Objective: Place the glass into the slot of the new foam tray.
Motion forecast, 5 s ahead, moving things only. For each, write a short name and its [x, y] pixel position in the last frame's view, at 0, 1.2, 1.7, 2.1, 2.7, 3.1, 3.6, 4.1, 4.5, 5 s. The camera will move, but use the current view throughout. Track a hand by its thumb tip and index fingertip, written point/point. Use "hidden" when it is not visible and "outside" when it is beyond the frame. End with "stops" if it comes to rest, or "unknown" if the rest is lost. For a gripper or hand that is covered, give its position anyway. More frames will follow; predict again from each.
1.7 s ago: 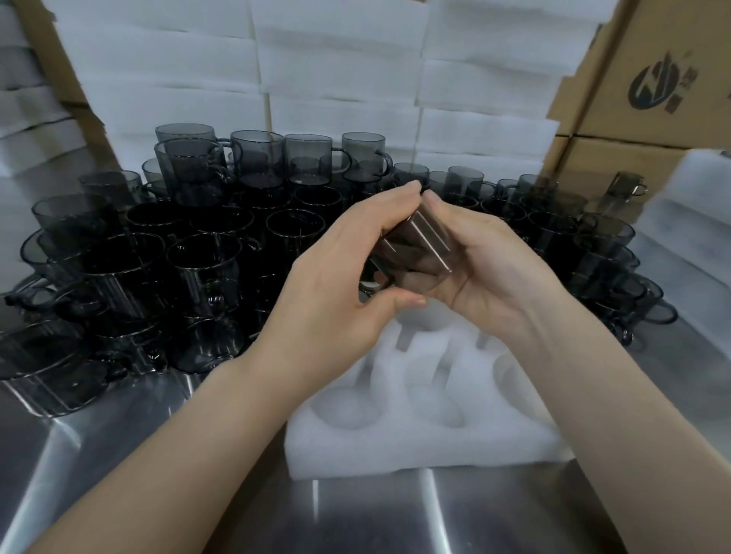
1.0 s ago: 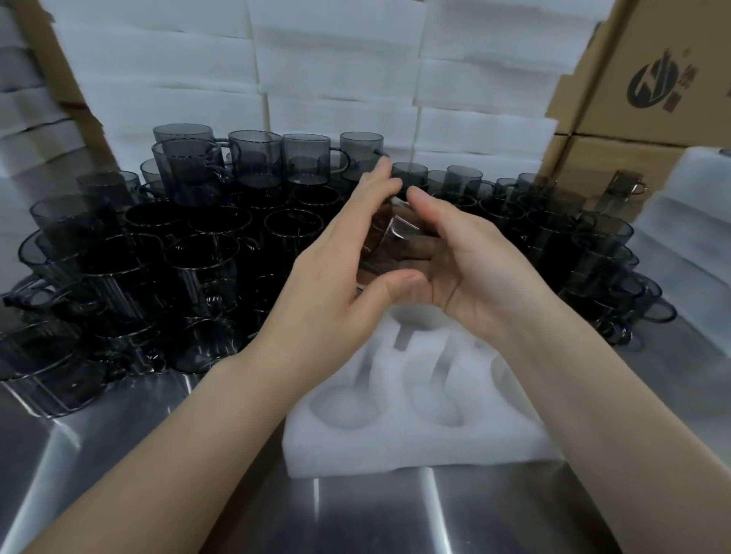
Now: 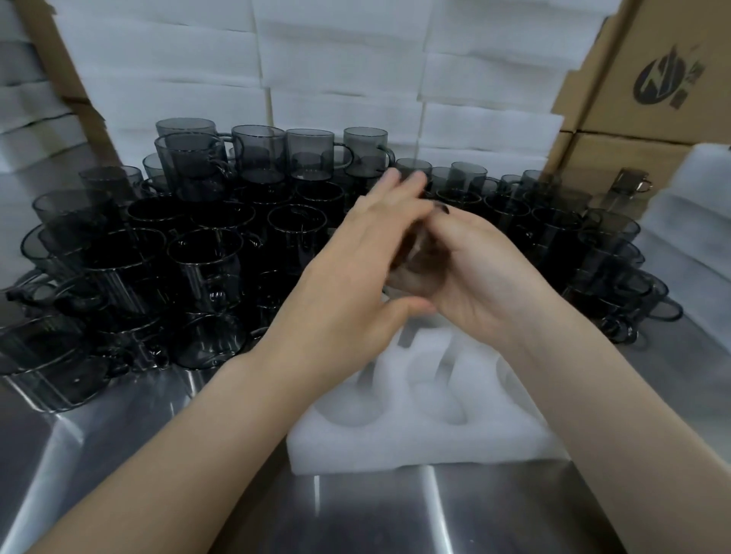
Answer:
small smoky glass mug: [416, 254] [399, 241] [396, 236] [411, 293] [413, 296] [411, 321] [421, 307] stops
small smoky glass mug: hidden hidden hidden [412, 207] [412, 207] [412, 207] [415, 213] [370, 214] [364, 232] [386, 245]
left hand: [431, 302]/[428, 203] [431, 285]/[401, 180] [426, 279]/[395, 180] [352, 225]/[373, 233] [359, 242]/[378, 252] [357, 242]/[378, 247] [367, 252]/[384, 264] [396, 263]/[353, 183] [399, 262]/[359, 205] [401, 280]/[384, 228]
right hand: [402, 216]/[381, 212] [403, 202]/[372, 199] [412, 187]/[365, 210] [392, 270]/[383, 264] [383, 298]/[361, 268] [372, 302]/[359, 260] [428, 224]/[414, 211] [403, 207]/[384, 207] [385, 248]/[383, 182] [356, 260]/[391, 229]

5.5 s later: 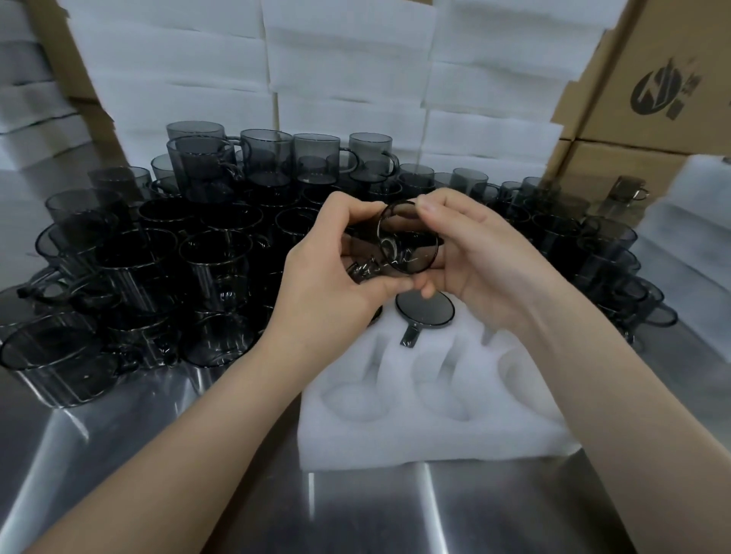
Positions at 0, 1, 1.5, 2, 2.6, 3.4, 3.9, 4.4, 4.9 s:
small smoky glass mug: [396, 241] [371, 234] [394, 252] [388, 234] [398, 243] [394, 240] [388, 240] [401, 233] [399, 243]
left hand: [418, 280]/[389, 211] [403, 259]/[367, 178] [419, 291]/[408, 205] [412, 265]/[391, 201] [430, 281]/[400, 207] [405, 283]/[399, 191] [419, 270]/[402, 217] [420, 271]/[394, 201] [440, 290]/[404, 170]
right hand: [412, 202]/[407, 221] [409, 213]/[372, 201] [395, 217]/[415, 218] [421, 226]/[393, 200] [432, 178]/[409, 214] [367, 243]/[363, 195] [401, 201]/[376, 184] [428, 177]/[375, 175] [414, 186]/[372, 213]

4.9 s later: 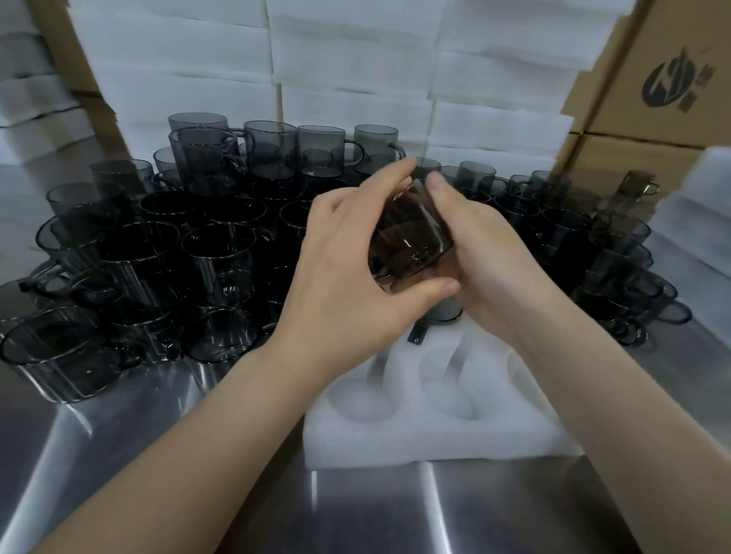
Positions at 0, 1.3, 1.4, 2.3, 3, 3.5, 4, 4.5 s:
small smoky glass mug: [408, 235] [430, 248] [432, 252] [425, 255] [390, 249] [400, 242] [405, 243] [403, 248]
left hand: [449, 284]/[413, 161] [436, 286]/[435, 189] [437, 291]/[442, 198] [446, 291]/[412, 170] [408, 292]/[405, 190] [419, 296]/[404, 203] [424, 295]/[407, 209] [427, 295]/[406, 183]
right hand: [422, 177]/[379, 205] [418, 188]/[386, 192] [415, 188]/[392, 191] [403, 217]/[407, 226] [414, 217]/[425, 259] [449, 191]/[449, 228] [450, 178]/[449, 233] [420, 201]/[429, 227]

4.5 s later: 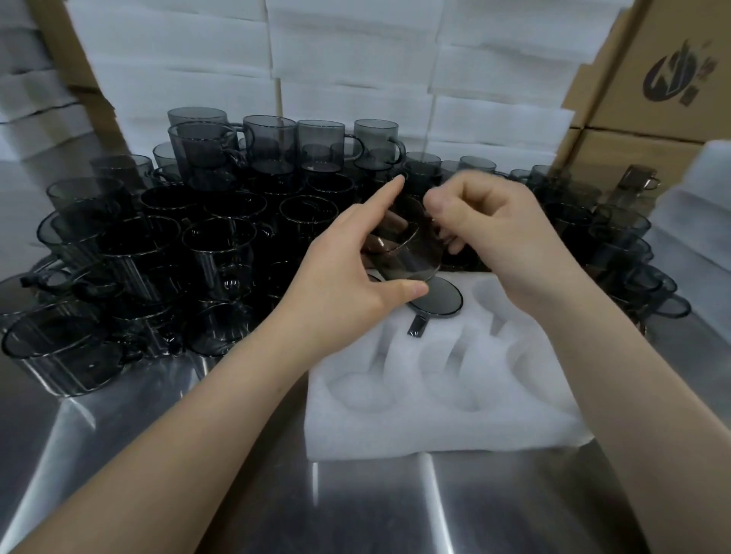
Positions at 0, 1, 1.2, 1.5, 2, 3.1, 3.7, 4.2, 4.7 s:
small smoky glass mug: [403, 241] [500, 293] [499, 308] [500, 320] hidden [498, 307] stops
small smoky glass mug: hidden hidden hidden hidden hidden [378, 185] [386, 222] [391, 238] [376, 227]
left hand: [427, 289]/[406, 176] [455, 320]/[437, 272] [454, 319]/[435, 274] [453, 319]/[437, 276] [454, 317]/[437, 279] [443, 299]/[417, 275] [420, 255]/[391, 192] [416, 271]/[400, 210] [410, 261]/[381, 208]
right hand: [420, 194]/[429, 221] [474, 240]/[500, 256] [468, 244]/[478, 253] [465, 250]/[477, 263] [437, 264]/[471, 275] [379, 193]/[386, 169] [386, 229]/[389, 197] [387, 190]/[420, 215] [409, 242]/[399, 209]

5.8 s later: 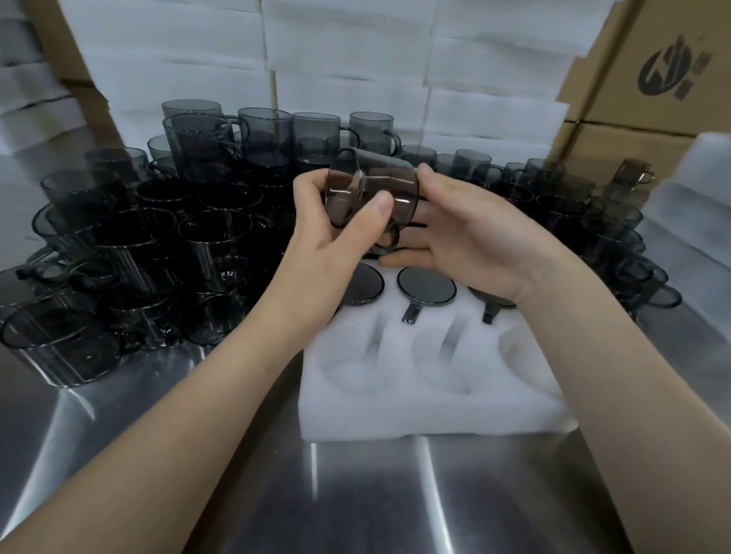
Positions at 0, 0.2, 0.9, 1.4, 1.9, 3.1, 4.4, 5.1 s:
small smoky glass mug: [371, 192] [386, 207] [392, 217] [389, 220] [395, 219] [382, 221] [401, 220] [387, 227]
left hand: [386, 200]/[359, 183] [414, 242]/[372, 181] [414, 254]/[402, 196] [413, 255]/[407, 206] [415, 257]/[405, 190] [408, 246]/[395, 176] [411, 251]/[389, 157] [429, 252]/[372, 138]
right hand: [409, 171]/[364, 185] [411, 179]/[381, 174] [406, 182]/[381, 193] [406, 224]/[388, 198] [411, 169]/[393, 191] [379, 184]/[357, 188] [406, 165]/[380, 199] [378, 190]/[355, 189]

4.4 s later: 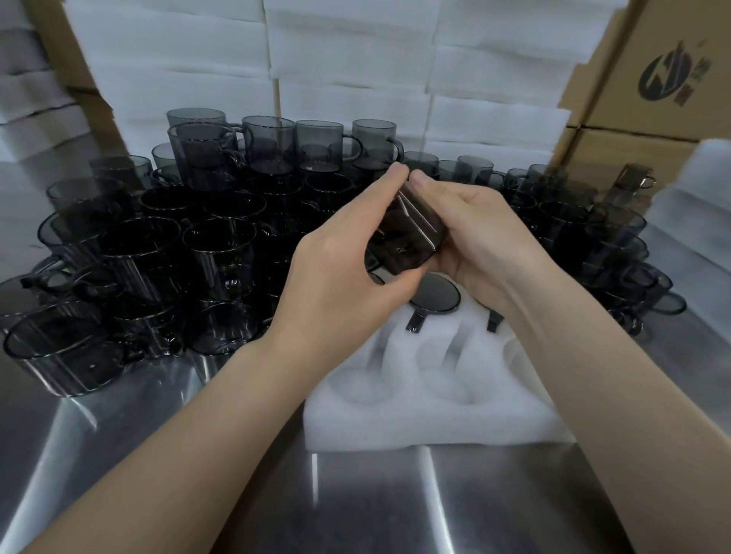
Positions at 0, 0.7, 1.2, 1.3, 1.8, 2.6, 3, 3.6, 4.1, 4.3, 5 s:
small smoky glass mug: [404, 228] [391, 236] [408, 239] [421, 247] [407, 234] [382, 219] [392, 221] [385, 233] [401, 243] [409, 246] [368, 242]
left hand: [415, 259]/[393, 166] [433, 260]/[376, 147] [416, 265]/[413, 163] [422, 271]/[432, 168] [448, 269]/[377, 151] [416, 229]/[376, 175] [426, 244]/[389, 165] [430, 262]/[386, 166] [429, 279]/[415, 176] [436, 281]/[426, 180] [348, 261]/[358, 172]
right hand: [410, 174]/[384, 207] [382, 199]/[359, 197] [392, 179]/[385, 189] [396, 181]/[389, 183] [396, 191]/[381, 199] [392, 192]/[368, 184] [408, 178]/[385, 175] [390, 200]/[364, 204] [399, 187]/[378, 200] [393, 201]/[374, 203] [367, 206]/[383, 254]

